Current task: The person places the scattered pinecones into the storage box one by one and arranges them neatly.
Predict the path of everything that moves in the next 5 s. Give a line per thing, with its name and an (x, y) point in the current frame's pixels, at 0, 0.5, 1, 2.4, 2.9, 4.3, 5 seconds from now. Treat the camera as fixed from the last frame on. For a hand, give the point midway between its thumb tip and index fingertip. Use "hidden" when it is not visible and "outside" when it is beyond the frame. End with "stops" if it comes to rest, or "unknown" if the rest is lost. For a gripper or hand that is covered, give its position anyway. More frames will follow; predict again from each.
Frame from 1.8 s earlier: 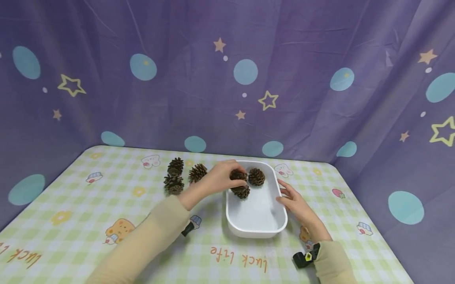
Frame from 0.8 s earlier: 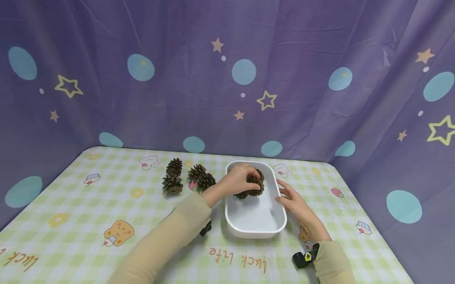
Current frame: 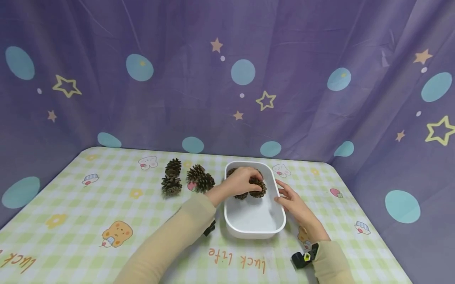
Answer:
brown pinecone: (205, 182) (205, 182) (205, 182) (205, 182) (205, 182) (205, 179) (215, 175)
left hand: (255, 185) (255, 185) (252, 187) (221, 168) (206, 173) (201, 178) (209, 175)

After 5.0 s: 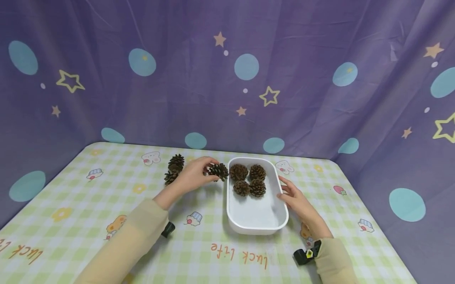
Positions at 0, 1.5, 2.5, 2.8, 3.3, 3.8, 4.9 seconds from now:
brown pinecone: (218, 171) (250, 195) (245, 203) (243, 202) (242, 201) stops
left hand: (212, 171) (249, 194) (244, 204) (241, 204) (240, 202) (241, 199) (208, 176)

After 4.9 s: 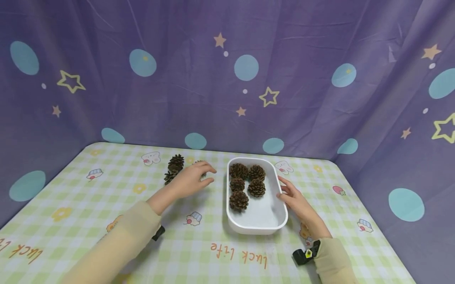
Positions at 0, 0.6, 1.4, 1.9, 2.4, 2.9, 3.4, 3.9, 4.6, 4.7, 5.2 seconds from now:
brown pinecone: (200, 164) (201, 168) (201, 167) (202, 170) (205, 171) (208, 169) (218, 172) (232, 176) (254, 187) (255, 190) (260, 197)
left hand: (208, 176) (200, 168) (195, 166) (198, 168) (201, 169) (207, 166) (217, 169) (232, 176) (253, 189) (254, 190) (259, 198)

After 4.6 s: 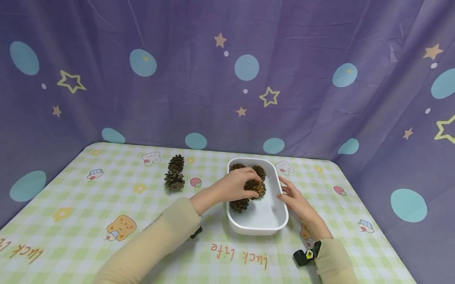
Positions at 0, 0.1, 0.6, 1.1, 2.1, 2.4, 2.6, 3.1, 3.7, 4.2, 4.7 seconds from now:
brown pinecone: (254, 188) (255, 190) (260, 198) (261, 201) stops
left hand: (253, 189) (254, 191) (259, 198) (259, 203) (259, 200) (259, 199) (256, 197) (238, 183) (215, 177) (188, 178) (169, 175)

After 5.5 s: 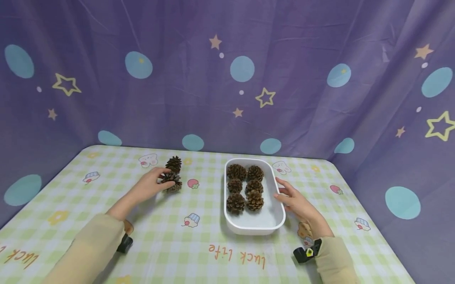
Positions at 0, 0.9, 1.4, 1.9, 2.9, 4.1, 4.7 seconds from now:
brown pinecone: (171, 181) (178, 184) (179, 186) (182, 186) (201, 184) (238, 197) (242, 207)
left hand: (165, 175) (171, 179) (174, 180) (178, 181) (199, 181) (236, 193) (242, 207)

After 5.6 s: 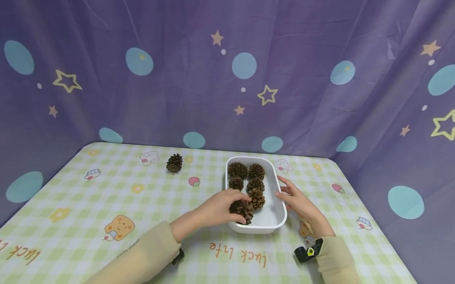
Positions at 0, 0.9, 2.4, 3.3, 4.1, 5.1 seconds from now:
left hand: (242, 211) (241, 213) (196, 177) (178, 157) stops

